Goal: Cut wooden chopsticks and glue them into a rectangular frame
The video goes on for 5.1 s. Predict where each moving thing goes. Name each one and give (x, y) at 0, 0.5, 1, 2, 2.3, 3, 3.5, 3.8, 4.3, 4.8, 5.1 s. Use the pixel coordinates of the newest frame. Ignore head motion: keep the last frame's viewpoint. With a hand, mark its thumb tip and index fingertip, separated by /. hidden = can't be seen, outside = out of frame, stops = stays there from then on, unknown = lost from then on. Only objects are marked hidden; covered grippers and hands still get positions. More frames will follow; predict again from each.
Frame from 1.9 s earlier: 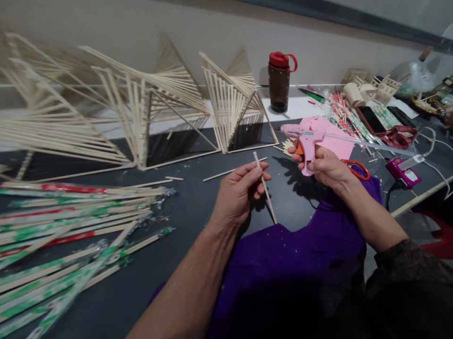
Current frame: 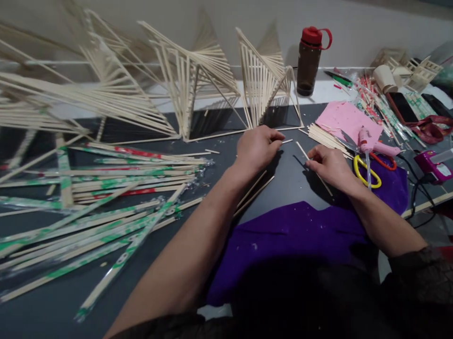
cut wooden chopstick: (314, 169) (310, 167) (309, 166) stops
cut wooden chopstick: (282, 143) (265, 150) (264, 149) (262, 148) (262, 148) (260, 147) stops
right hand: (307, 163)/(307, 163) (304, 159)/(301, 156) (302, 157)/(300, 155) (299, 155)/(297, 155) (299, 156)/(296, 156) (302, 155)/(297, 156) (301, 154)/(296, 156) (299, 154)/(297, 155) (299, 143)/(298, 144) (293, 141)/(293, 143) (293, 139)/(293, 143)

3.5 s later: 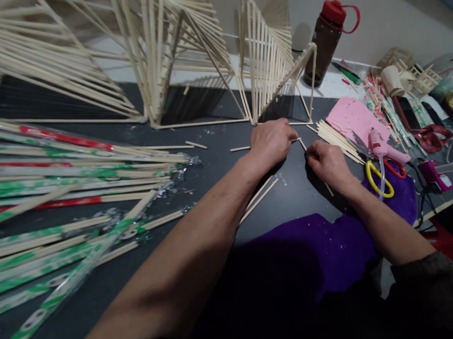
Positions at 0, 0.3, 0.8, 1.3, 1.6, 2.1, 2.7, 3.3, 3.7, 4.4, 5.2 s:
cut wooden chopstick: (316, 168) (315, 168) (315, 169) (316, 168) (316, 167) (316, 167) (315, 168) (316, 168) (317, 169) (320, 170) (333, 182)
cut wooden chopstick: (256, 197) (256, 197) (256, 197) (256, 197) (256, 197) (256, 197) (256, 197) (256, 197) (256, 197) (256, 197) (266, 213)
cut wooden chopstick: (258, 202) (258, 202) (258, 202) (258, 202) (258, 202) (258, 202) (258, 202) (258, 202) (258, 202) (258, 202) (279, 196)
left hand: (292, 138)/(297, 139) (292, 137)/(297, 139) (292, 138)/(297, 138) (291, 138)/(296, 138) (292, 137)/(296, 139) (292, 137)/(296, 139) (293, 137)/(295, 139) (294, 138)/(296, 139) (290, 140)/(293, 140) (277, 128)/(283, 127) (276, 195)/(268, 198)
right hand: (312, 155)/(305, 157) (309, 155)/(305, 156) (310, 143)/(306, 143) (301, 139)/(300, 141) (302, 137)/(300, 141) (302, 137)/(300, 140) (303, 137)/(300, 140) (303, 137)/(300, 143) (310, 146)/(309, 149) (306, 142)/(309, 147) (290, 156)/(293, 161)

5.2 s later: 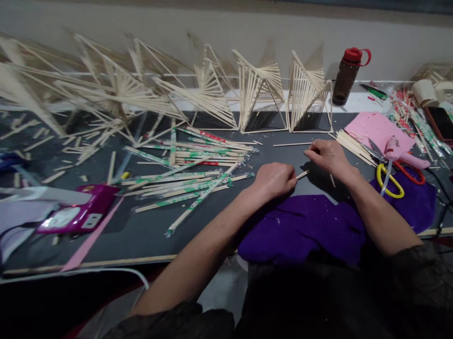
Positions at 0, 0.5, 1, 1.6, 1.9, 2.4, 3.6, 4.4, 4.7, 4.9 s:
cut wooden chopstick: (285, 186) (289, 193) (284, 182) (246, 161) (243, 156) (249, 162) (264, 171) (268, 173) stops
cut wooden chopstick: (296, 179) (305, 189) (294, 194) (286, 180) (286, 180) (301, 198) stops
left hand: (294, 178)/(290, 181) (306, 187)/(305, 191) (295, 173)/(292, 178) (249, 147)/(249, 152) (245, 136)/(245, 141) (253, 143)/(251, 149) (271, 160)/(270, 164) (277, 163)/(271, 162) (282, 166)/(274, 162) (282, 165)/(274, 162)
right hand: (307, 152)/(309, 157) (316, 143)/(315, 148) (311, 150)/(311, 155) (302, 163)/(302, 164) (298, 173)/(296, 174) (298, 170)/(293, 174) (299, 192)/(297, 191) (348, 189)/(346, 192) (412, 158)/(411, 153) (402, 161)/(402, 152)

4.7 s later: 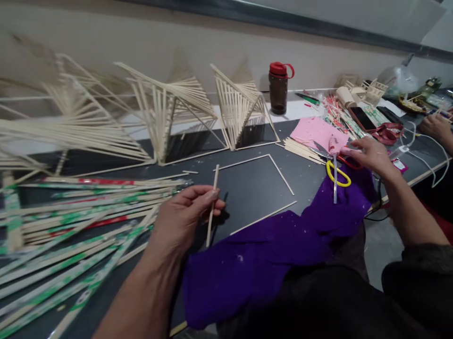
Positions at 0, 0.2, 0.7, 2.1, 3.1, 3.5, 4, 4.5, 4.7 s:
pink hot glue gun: (339, 149) (338, 147) (357, 125) (272, 161) (272, 160) (274, 160) (272, 160) stops
cut wooden chopstick: (212, 205) (213, 205) (215, 201) (227, 208) (226, 207) (225, 208) (223, 206) (216, 202) (216, 201)
left hand: (227, 193)/(217, 191) (227, 193)/(218, 191) (228, 186)/(219, 190) (233, 192)/(237, 191) (233, 191)/(235, 189) (232, 191)/(234, 189) (229, 190)/(232, 188) (223, 185)/(224, 184) (223, 185)/(224, 184)
right hand: (350, 150)/(349, 146) (345, 154)/(343, 147) (351, 140)/(347, 135) (271, 169)/(273, 181) (272, 169)/(276, 183) (273, 169)/(272, 179) (270, 170)/(270, 179) (269, 172)/(275, 183) (269, 173)/(272, 182)

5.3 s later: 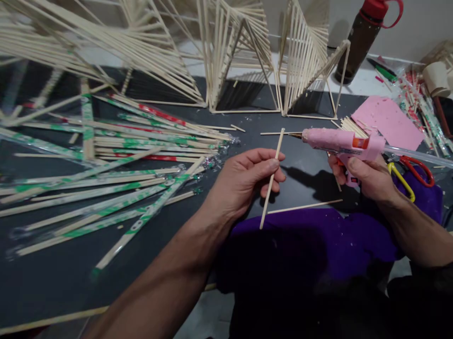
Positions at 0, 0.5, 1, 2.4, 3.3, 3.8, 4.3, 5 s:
pink hot glue gun: (350, 146) (351, 145) (348, 145) (406, 145) (412, 146) stops
cut wooden chopstick: (272, 179) (275, 181) (272, 178) (272, 168) (257, 164) (258, 170) stops
left hand: (284, 161)/(283, 158) (289, 165)/(287, 161) (285, 162)/(280, 157) (284, 163)/(279, 155) (263, 149)/(256, 149) (265, 157)/(261, 147) (264, 156)/(260, 147) (261, 155)/(260, 146)
right hand: (347, 161)/(332, 164) (347, 160)/(331, 163) (338, 158)/(331, 166) (423, 160)/(413, 146) (327, 145)/(316, 141) (294, 131)/(287, 131) (286, 132)/(281, 134) (285, 131)/(279, 136)

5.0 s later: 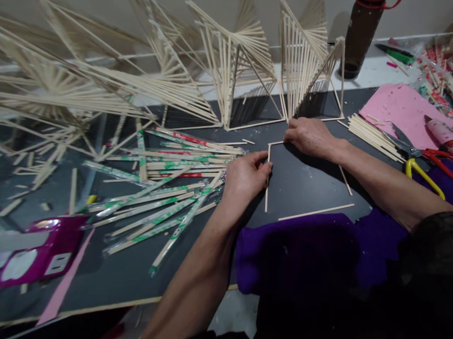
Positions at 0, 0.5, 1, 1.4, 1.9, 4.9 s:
cut wooden chopstick: (290, 141) (290, 141) (290, 142) (289, 141) (289, 141) (303, 146)
cut wooden chopstick: (268, 178) (269, 178) (269, 178) (268, 178) (269, 178) (286, 152)
left hand: (271, 163)/(270, 154) (270, 163)/(270, 154) (269, 163)/(269, 152) (268, 163)/(270, 152) (269, 162)/(270, 151) (285, 162)/(286, 158)

